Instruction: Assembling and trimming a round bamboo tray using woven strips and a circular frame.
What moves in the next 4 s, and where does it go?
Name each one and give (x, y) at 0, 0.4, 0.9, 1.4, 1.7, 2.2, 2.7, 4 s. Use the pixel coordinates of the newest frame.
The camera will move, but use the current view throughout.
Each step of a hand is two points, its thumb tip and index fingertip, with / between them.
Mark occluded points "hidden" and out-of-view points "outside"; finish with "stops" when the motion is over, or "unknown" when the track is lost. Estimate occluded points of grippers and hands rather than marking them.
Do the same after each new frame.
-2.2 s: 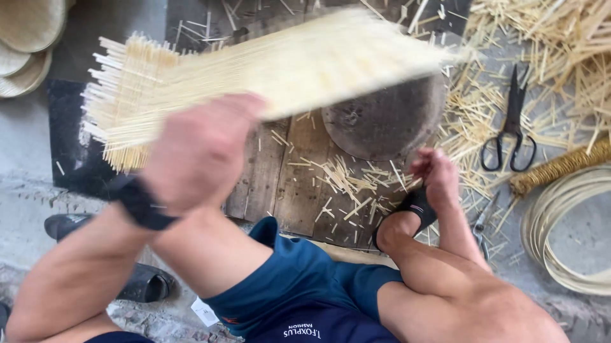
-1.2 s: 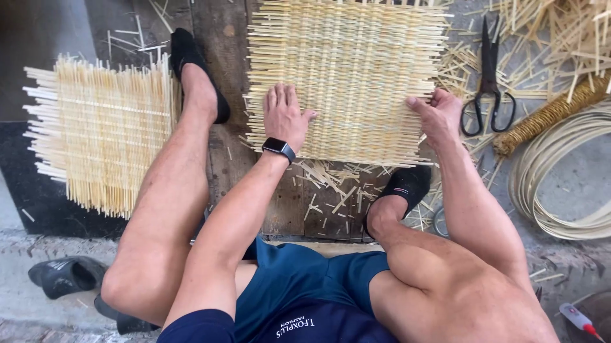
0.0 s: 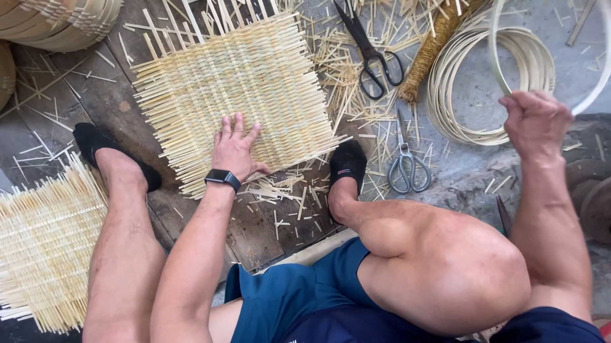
woven bamboo mat: (237, 100) (238, 115) stops
thin bamboo hoop: (552, 43) (318, 67) (231, 90) (210, 89) (243, 111) (257, 126) (241, 101) (254, 103)
left hand: (268, 169)/(259, 117) (169, 63)/(202, 48) (115, 110)/(130, 113) (150, 119)/(132, 103) (133, 114)/(160, 124) (157, 120)/(177, 133) (149, 119)/(171, 121) (192, 122)/(188, 124)
right hand: (511, 101)/(513, 107) (422, 25)/(413, 45) (301, 25)/(285, 25) (265, 14)/(256, 35) (297, 33)/(305, 65) (281, 62)/(274, 39) (299, 73)/(297, 57) (309, 76)/(310, 73)

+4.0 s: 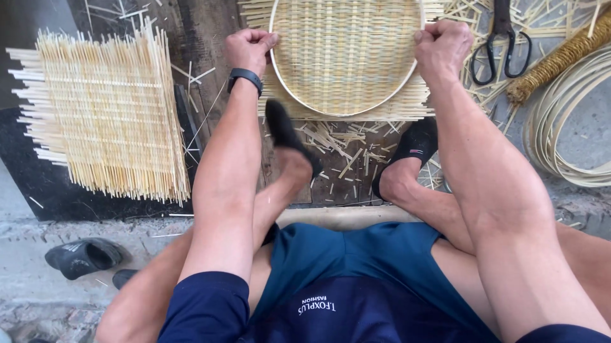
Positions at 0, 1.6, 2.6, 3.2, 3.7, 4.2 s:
woven bamboo mat: (346, 48) (345, 26) (338, 56) (338, 56) (338, 28) (339, 46)
thin bamboo hoop: (346, 40) (350, 42) (340, 61) (338, 57) (338, 28) (339, 46)
left hand: (275, 34)/(269, 35) outside outside outside/(277, 9) (241, 33)/(245, 44) (243, 49)/(256, 47)
right hand: (421, 32)/(424, 30) (317, 64)/(318, 26) outside/(376, 8) outside (491, 51)/(500, 60) (427, 40)/(423, 55)

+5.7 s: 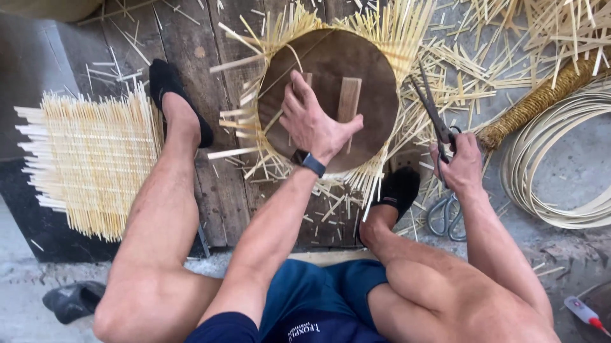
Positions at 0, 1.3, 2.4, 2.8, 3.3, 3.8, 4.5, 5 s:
woven bamboo mat: (329, 100) (337, 113) (329, 121) (332, 117) (332, 118) (329, 122) (326, 121) (325, 114)
round wooden mold: (328, 101) (338, 114) (330, 123) (333, 119) (332, 120) (330, 122) (328, 122) (326, 114)
large black scissors: (439, 129) (410, 93) (394, 88) (385, 82) (382, 82) (383, 81) (408, 88) (411, 85)
left hand: (355, 120)/(291, 76) (362, 136)/(316, 79) (335, 161)/(341, 86) (363, 143)/(316, 91) (349, 156)/(332, 91) (330, 167)/(345, 101) (350, 155)/(343, 95) (334, 154)/(347, 103)
right hand: (431, 151)/(448, 148) (414, 103)/(442, 91) (420, 99)/(432, 94) (402, 103)/(431, 84) (409, 107)/(433, 85) (412, 95)/(428, 101) (435, 105)/(445, 100) (428, 106)/(442, 104)

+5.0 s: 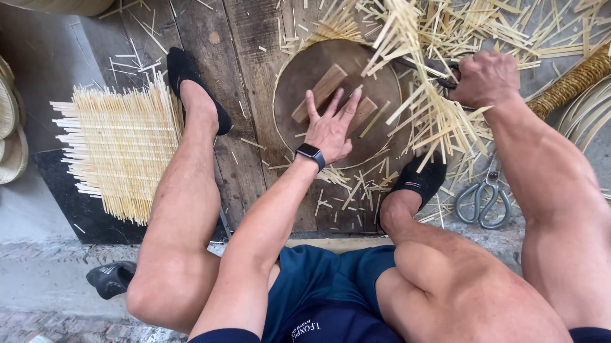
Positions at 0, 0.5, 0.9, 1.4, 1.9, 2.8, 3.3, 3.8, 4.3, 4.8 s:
round wooden mold: (337, 104) (334, 108) (336, 109) (337, 109) (338, 110) (336, 111) (336, 101) (338, 116) (345, 117) (344, 118)
large black scissors: (432, 67) (420, 69) (398, 64) (410, 82) (393, 63) (508, 15) (516, 137) (555, 43) (499, 82) (499, 82)
left hand: (347, 145)/(359, 92) (338, 145)/(361, 105) (340, 148)/(361, 116) (338, 153)/(361, 128) (339, 148)/(357, 132) (332, 154)/(338, 154) (364, 141)/(362, 118) (364, 114)/(356, 99) (379, 59)/(368, 55) (341, 53)/(333, 51)
right hand: (451, 90)/(467, 87) (444, 81)/(460, 86) (415, 80)/(442, 66) (429, 105)/(455, 98) (416, 90)/(443, 68) (516, 37)/(527, 36) (519, 148)/(539, 148) (538, 56)/(558, 69) (402, 119)/(409, 118) (402, 129)/(410, 130)

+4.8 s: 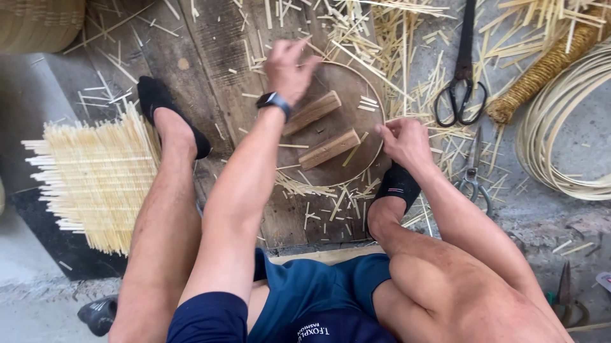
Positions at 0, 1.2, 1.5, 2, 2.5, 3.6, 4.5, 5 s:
woven bamboo mat: hidden hidden hidden hidden (322, 68) (317, 107) (277, 1) hidden
thin bamboo hoop: hidden hidden hidden hidden (323, 72) (317, 107) (277, 1) hidden
round wooden mold: (322, 124) (332, 115) (330, 110) (299, 101) (333, 84) (372, 166) (342, 116) (352, 122)
left hand: (312, 59)/(305, 58) (300, 160)/(296, 162) (314, 169)/(311, 170) (267, 155)/(265, 146) (280, 133)/(274, 89) (240, 73)/(247, 71) (215, 58)/(219, 41) unknown
right hand: (379, 130)/(387, 130) (390, 138)/(394, 134) (388, 134)/(394, 135) (312, 145)/(313, 108) (314, 132)/(329, 106) (397, 150)/(384, 157) (401, 158)/(397, 151) (410, 163)/(403, 158)

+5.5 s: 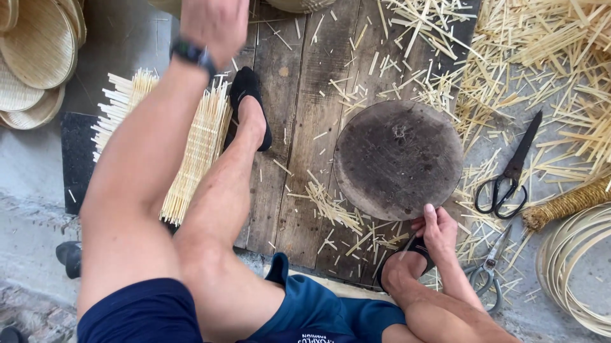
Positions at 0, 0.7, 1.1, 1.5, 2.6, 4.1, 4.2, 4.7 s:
round wooden mold: (398, 160) (373, 140) (373, 140) (373, 140) hidden hidden hidden hidden
woven bamboo mat: (186, 148) (141, 134) (164, 137) (154, 134) (372, 138) (361, 132) (359, 137) (359, 137)
thin bamboo hoop: hidden hidden hidden hidden hidden outside outside (448, 215)
left hand: (240, 31)/(234, 13) (174, 161)/(169, 161) (221, 166)/(195, 153) (180, 161)/(175, 145) (341, 160)/(319, 128) (362, 194)/(374, 149) (384, 167)/(382, 120) (374, 149)/(390, 166)
right hand: (428, 205)/(420, 212) (384, 213)/(377, 211) (385, 211)/(380, 209) (390, 212)/(383, 210) (422, 163)/(427, 159) outside outside (500, 121)/(501, 131)

